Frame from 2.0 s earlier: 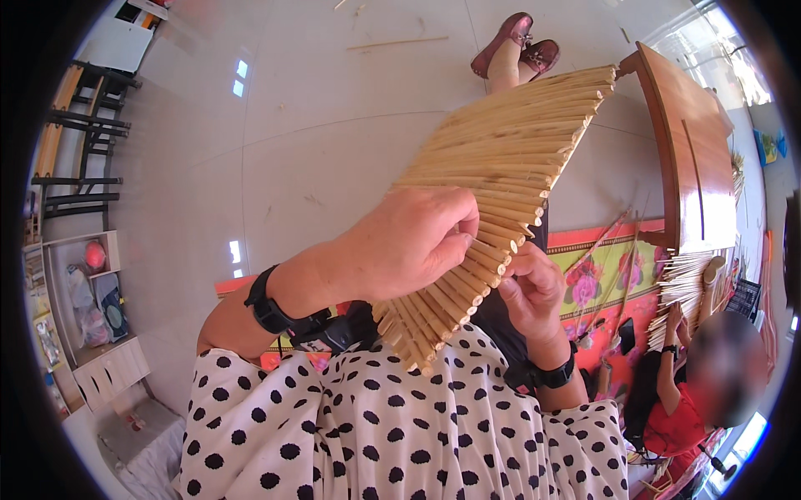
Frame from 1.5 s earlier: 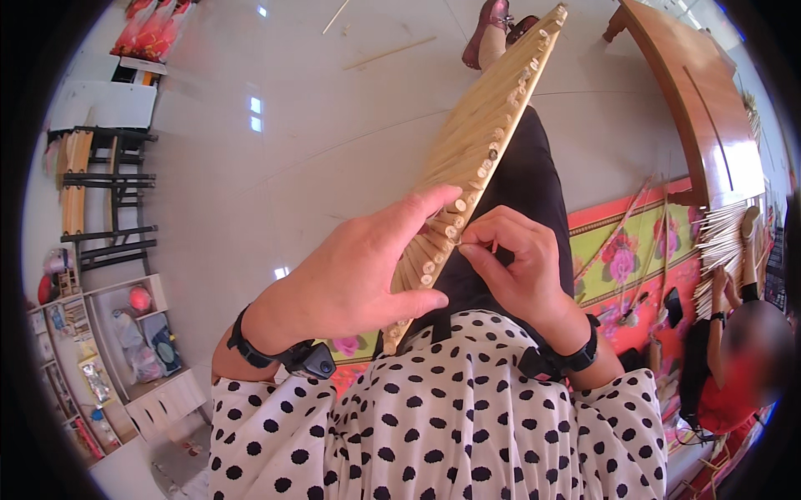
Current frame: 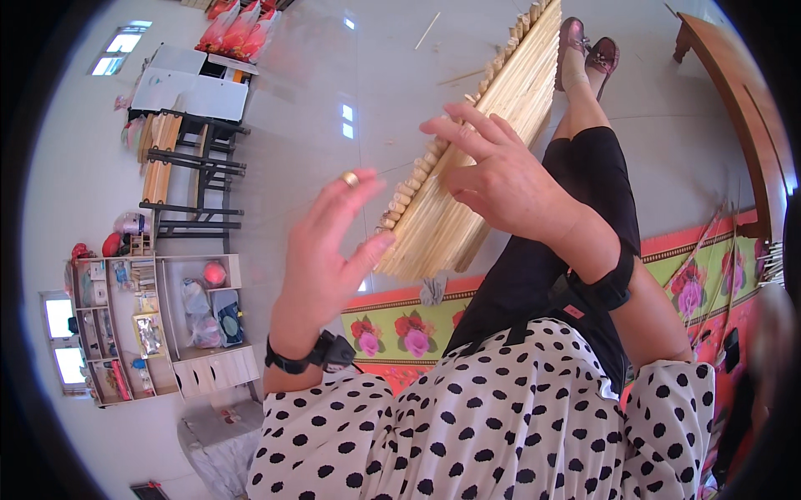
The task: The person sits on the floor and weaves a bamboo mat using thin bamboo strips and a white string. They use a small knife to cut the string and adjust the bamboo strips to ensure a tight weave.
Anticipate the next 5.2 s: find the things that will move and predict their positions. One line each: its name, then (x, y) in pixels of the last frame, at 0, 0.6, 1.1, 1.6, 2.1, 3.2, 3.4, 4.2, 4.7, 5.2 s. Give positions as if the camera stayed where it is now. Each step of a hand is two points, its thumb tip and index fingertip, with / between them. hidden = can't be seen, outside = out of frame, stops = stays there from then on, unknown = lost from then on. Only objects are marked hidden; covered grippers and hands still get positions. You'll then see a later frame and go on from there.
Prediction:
bamboo stick mat: (482, 150) (461, 162) (455, 145) (375, 149) (586, 196) (685, 127) (689, 134) (699, 156) (709, 131) (703, 146)
thin white string: hidden hidden hidden hidden hidden (768, 252) (765, 260) (768, 277) (767, 284) (767, 292)
left hand: (383, 232)/(379, 180) (373, 231)/(319, 204) (378, 189)/(371, 177) (278, 114)/(271, 81) (510, 14)/outside (722, 285)/(760, 291) (708, 283)/(739, 285) (717, 238)/(743, 244) (725, 280)/(738, 279) (739, 270)/(749, 275)
right hand: (464, 190)/(468, 188) (449, 175)/(452, 175) (459, 146)/(459, 145) (551, 199)/(555, 187) (708, 365)/(727, 366) (719, 266)/(738, 257) (726, 271)/(744, 268) unknown

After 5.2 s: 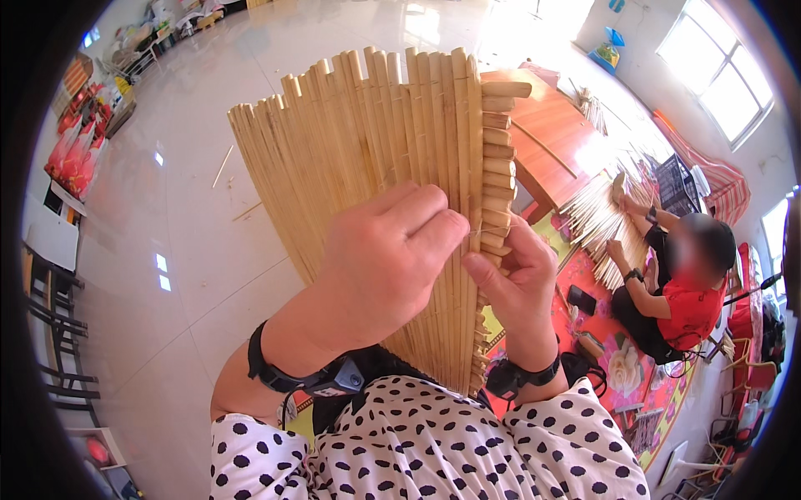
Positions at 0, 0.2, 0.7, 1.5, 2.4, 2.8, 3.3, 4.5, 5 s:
bamboo stick mat: (394, 187) (393, 186) (393, 189) (383, 194) (384, 194) (385, 194) (402, 231) (413, 239) (407, 245)
sewing needle: hidden hidden hidden hidden hidden hidden (293, 339) (362, 344) (338, 348)
left hand: (443, 238)/(445, 234) (443, 235)/(450, 231) (415, 235)/(421, 229) (426, 243)/(440, 226) (453, 249)/(471, 229) (425, 255)/(438, 240) (295, 339)/(298, 333) (356, 351)/(357, 346) (268, 381)/(266, 383)
right hand: (460, 256)/(477, 203) (462, 254)/(478, 204) (473, 246)/(490, 198) (496, 230)/(503, 199) (499, 229)/(503, 200) (500, 223)/(505, 196) (529, 191)/(530, 173) (538, 168)/(539, 151) (550, 155)/(549, 146)

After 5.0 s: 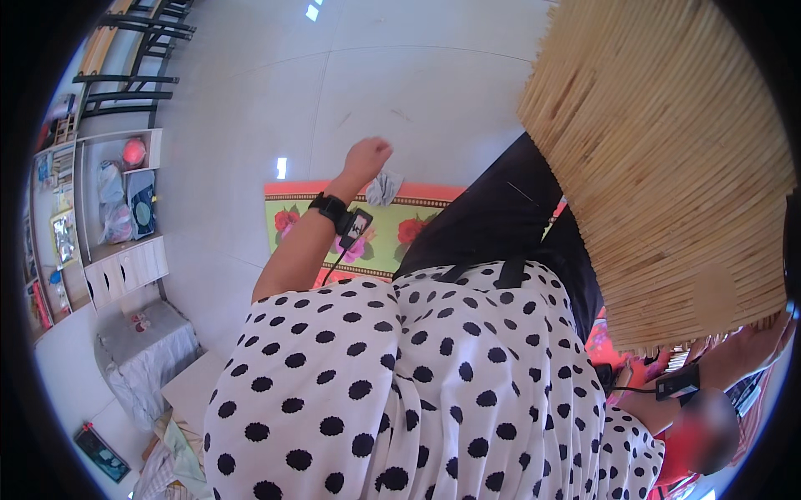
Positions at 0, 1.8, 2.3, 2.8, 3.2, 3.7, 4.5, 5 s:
bamboo stick mat: (663, 181) (776, 337) hidden hidden hidden hidden (763, 318) (784, 268)

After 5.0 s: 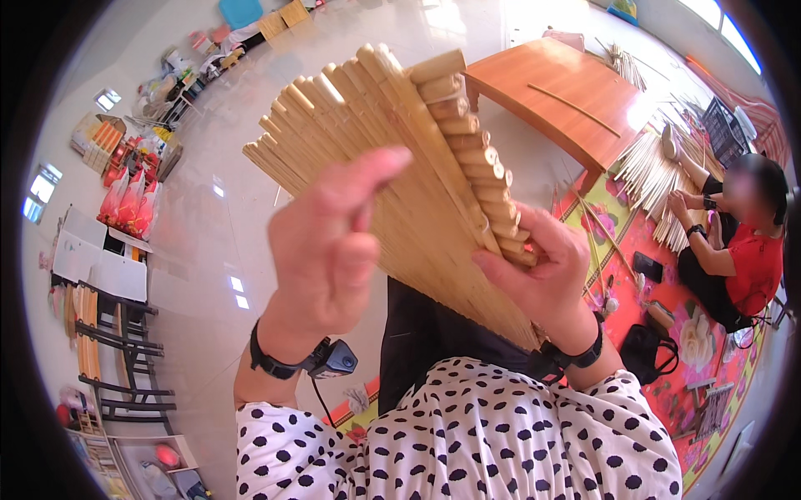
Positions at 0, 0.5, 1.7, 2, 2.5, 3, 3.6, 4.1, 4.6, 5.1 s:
bamboo stick mat: (419, 194) (419, 167) (419, 156) (421, 154) (422, 157) (413, 156) (402, 161) (426, 166) (436, 169) (467, 143)
green and yellow thread snips: (419, 149) (426, 199) (458, 184) (461, 182) (463, 182) (447, 232) (442, 222) (400, 213) (358, 195) (277, 245)
left hand: (368, 248)/(387, 153) (433, 214)/(431, 172) (450, 188)/(443, 167) (442, 185)/(442, 165) (445, 191)/(445, 169) (476, 193)/(466, 163) (458, 170)/(436, 162) (446, 233)/(395, 175) (381, 207)/(352, 175) (310, 245)/(275, 219)
right hand: (480, 253)/(493, 201) (484, 202)/(498, 161) (481, 205)/(494, 160) (481, 206)/(493, 159) (480, 208)/(495, 161) (475, 216)/(488, 165) (472, 224)/(485, 171) (484, 212)/(499, 164) (495, 210)/(511, 164) (563, 193)/(598, 136)

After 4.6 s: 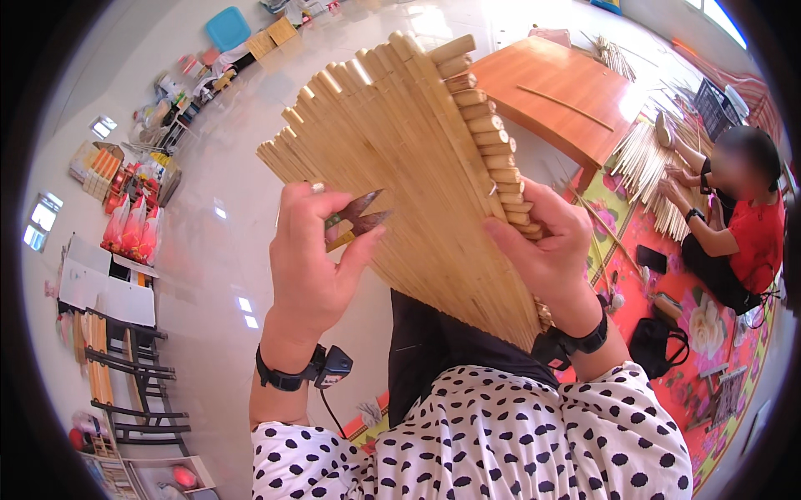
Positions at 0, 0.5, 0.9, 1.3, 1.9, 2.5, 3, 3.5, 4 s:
bamboo stick mat: (425, 187) (450, 164) (433, 211) (395, 227) (345, 228) (327, 278) (315, 287) stops
green and yellow thread snips: (350, 220) (278, 273) (355, 267) (377, 260) (319, 251) (301, 274) (293, 284) hidden hidden
left hand: (375, 229)/(343, 202) (309, 271)/(273, 249) (373, 274)/(352, 252) (382, 273)/(366, 256) (316, 265)/(303, 248) (286, 295)/(290, 271) (278, 299)/(279, 292) stops
right hand: (488, 222)/(500, 176) (549, 206)/(581, 144) (492, 221)/(503, 177) (420, 223)/(417, 191) (373, 228)/(358, 205) (354, 272)/(336, 262) (337, 285)/(319, 274) (339, 282)/(320, 270) (336, 285)/(312, 270)

